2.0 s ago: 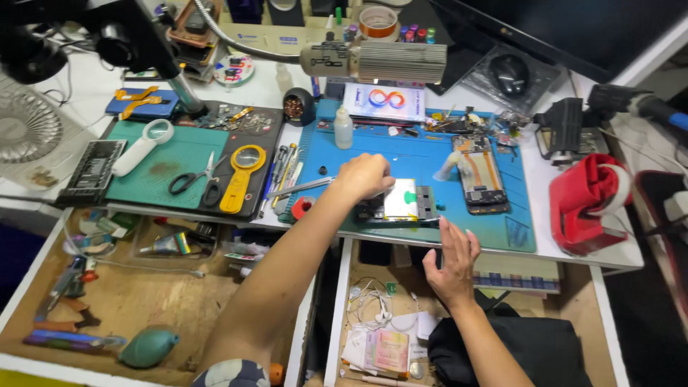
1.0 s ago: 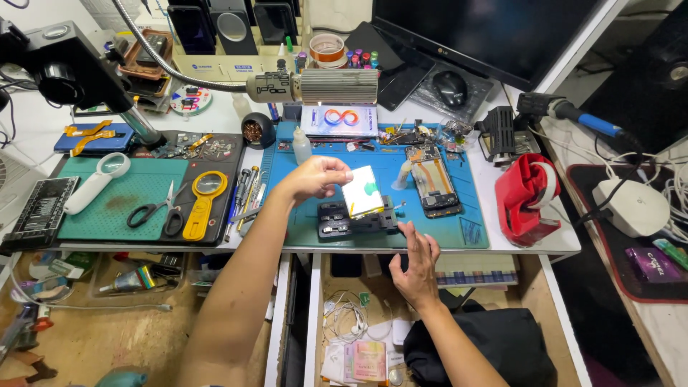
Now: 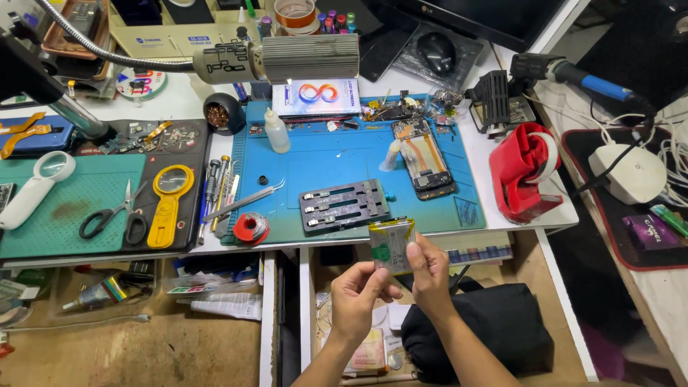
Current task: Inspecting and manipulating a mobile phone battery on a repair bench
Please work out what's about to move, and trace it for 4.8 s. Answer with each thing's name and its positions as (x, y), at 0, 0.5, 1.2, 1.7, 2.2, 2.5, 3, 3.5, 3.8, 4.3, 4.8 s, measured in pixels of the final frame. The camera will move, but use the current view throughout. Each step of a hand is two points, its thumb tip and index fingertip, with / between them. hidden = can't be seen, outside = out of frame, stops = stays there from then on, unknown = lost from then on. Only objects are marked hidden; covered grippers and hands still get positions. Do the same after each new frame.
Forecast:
silver phone battery with yellow edges: (392, 246) (393, 247) (387, 247) (412, 234) (423, 233) (458, 247) (445, 245) (400, 237) (394, 240) stops
left hand: (384, 271)/(391, 269) (382, 270)/(385, 281) (375, 263)/(388, 267) (380, 267)/(382, 248) (379, 267)/(382, 251) (379, 268)/(384, 253) (380, 268)/(386, 256) (382, 268)/(386, 249) stops
right hand: (412, 244)/(393, 247) (411, 243)/(402, 263) (403, 252)/(389, 246) (424, 231)/(410, 226) (429, 237)/(415, 227) (443, 238)/(449, 258) (452, 231)/(437, 252) (406, 236)/(395, 226) (398, 243)/(391, 238) (401, 246)/(394, 245) (400, 246)/(397, 238)

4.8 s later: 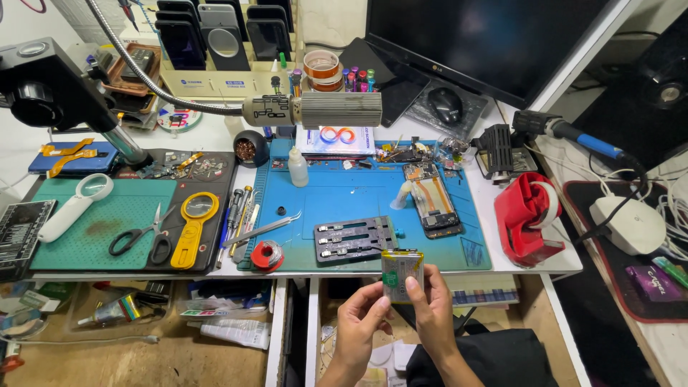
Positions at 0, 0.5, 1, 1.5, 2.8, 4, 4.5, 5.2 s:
silver phone battery with yellow edges: (402, 276) (406, 281) (403, 285) (406, 278) (403, 275) (388, 282) (381, 292) (395, 315)
left hand: (388, 300)/(391, 285) (393, 302)/(397, 291) (394, 304)/(399, 298) (396, 305)/(399, 301) (391, 304)/(395, 295) (366, 287)/(350, 275) (329, 285)/(329, 280) (343, 283)/(365, 286)
right hand: (409, 280)/(407, 273) (416, 281)/(410, 277) (414, 290)/(409, 282) (417, 275)/(407, 267) (417, 276)/(408, 253) (405, 292)/(403, 265) (399, 299)/(393, 272) (412, 300)/(394, 284)

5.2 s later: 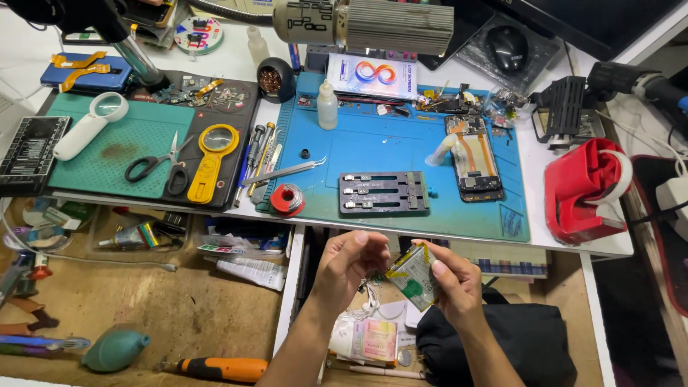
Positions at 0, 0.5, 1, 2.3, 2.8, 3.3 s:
left hand: (364, 238)/(387, 243) (392, 263)/(400, 269) (394, 267)/(398, 272) (374, 235)/(398, 246) (388, 254)/(392, 246) (390, 259)/(392, 251)
right hand: (436, 264)/(418, 244) (428, 271)/(410, 256) (420, 270)/(405, 260) (441, 253)/(432, 236) (446, 262)/(444, 241) (422, 274)/(432, 259)

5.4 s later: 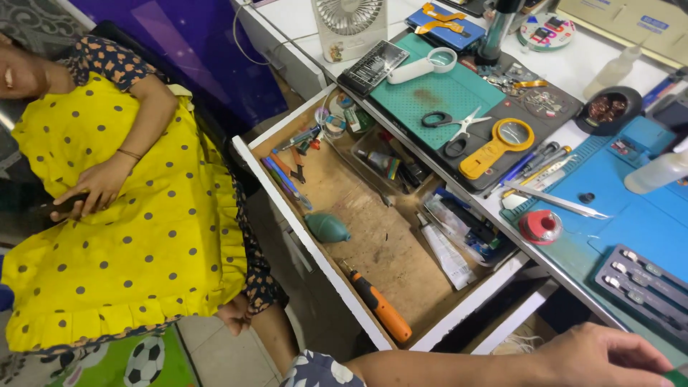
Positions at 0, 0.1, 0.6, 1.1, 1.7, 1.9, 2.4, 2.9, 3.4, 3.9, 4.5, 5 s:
silver phone battery with yellow edges: hidden outside (622, 347) outside outside outside outside outside outside outside outside outside
left hand: (654, 376)/(661, 364) (647, 364)/(650, 347) (579, 287)/(592, 281) (654, 355)/(662, 357) (646, 371)/(671, 367) (651, 368)/(678, 361) (648, 378)/(672, 340) (655, 379)/(619, 287) (644, 371)/(610, 276) outside/(639, 300) (657, 370)/(679, 328) (623, 349)/(651, 301)

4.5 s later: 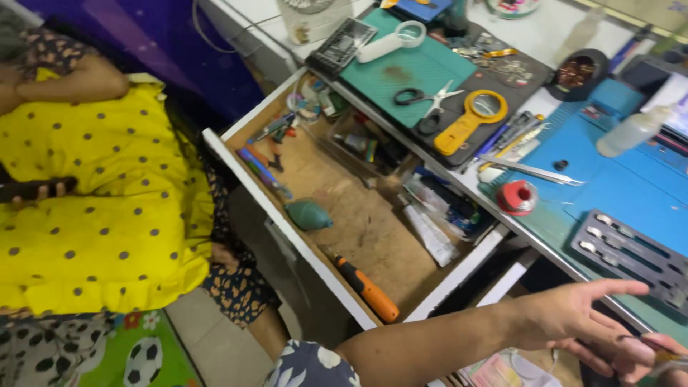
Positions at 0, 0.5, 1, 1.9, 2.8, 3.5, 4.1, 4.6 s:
silver phone battery with yellow edges: (667, 370) (660, 352) (653, 334) (606, 334) (619, 338) (627, 339) (599, 331) (610, 337)
left hand: (627, 333)/(645, 288) (595, 317)/(619, 265) (602, 332)/(614, 280) (556, 273)/(562, 250) (605, 307)/(621, 306) (618, 318)/(638, 311) (609, 314)/(608, 314) (623, 326)/(618, 321)

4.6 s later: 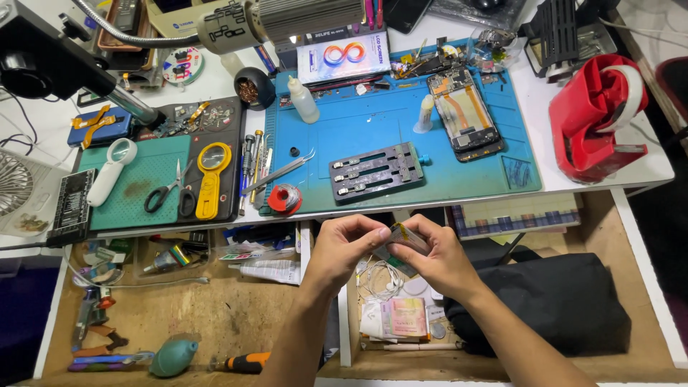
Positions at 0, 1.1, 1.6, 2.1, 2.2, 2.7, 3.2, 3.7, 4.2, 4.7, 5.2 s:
silver phone battery with yellow edges: (402, 244) (408, 236) (408, 237) (413, 237) (412, 236) (419, 235) (417, 249) (396, 289) (400, 248) (396, 256) (396, 261)
left hand: (395, 233)/(395, 230) (398, 216)/(402, 209) (384, 228)/(389, 223) (388, 224)/(393, 221) (381, 213)/(390, 209) (387, 231)/(390, 224) (393, 242)/(391, 242) (365, 279)/(364, 277) (361, 244)/(360, 234) (378, 238)/(382, 234) (377, 248)/(378, 245)
right hand: (391, 250)/(393, 241) (398, 235)/(402, 226) (399, 234)/(405, 225) (402, 231)/(407, 223) (406, 229)/(411, 221) (412, 231)/(418, 220) (419, 253)/(420, 246) (397, 291)/(410, 286) (400, 245)/(406, 240) (384, 252)/(387, 245) (382, 258)/(381, 251)

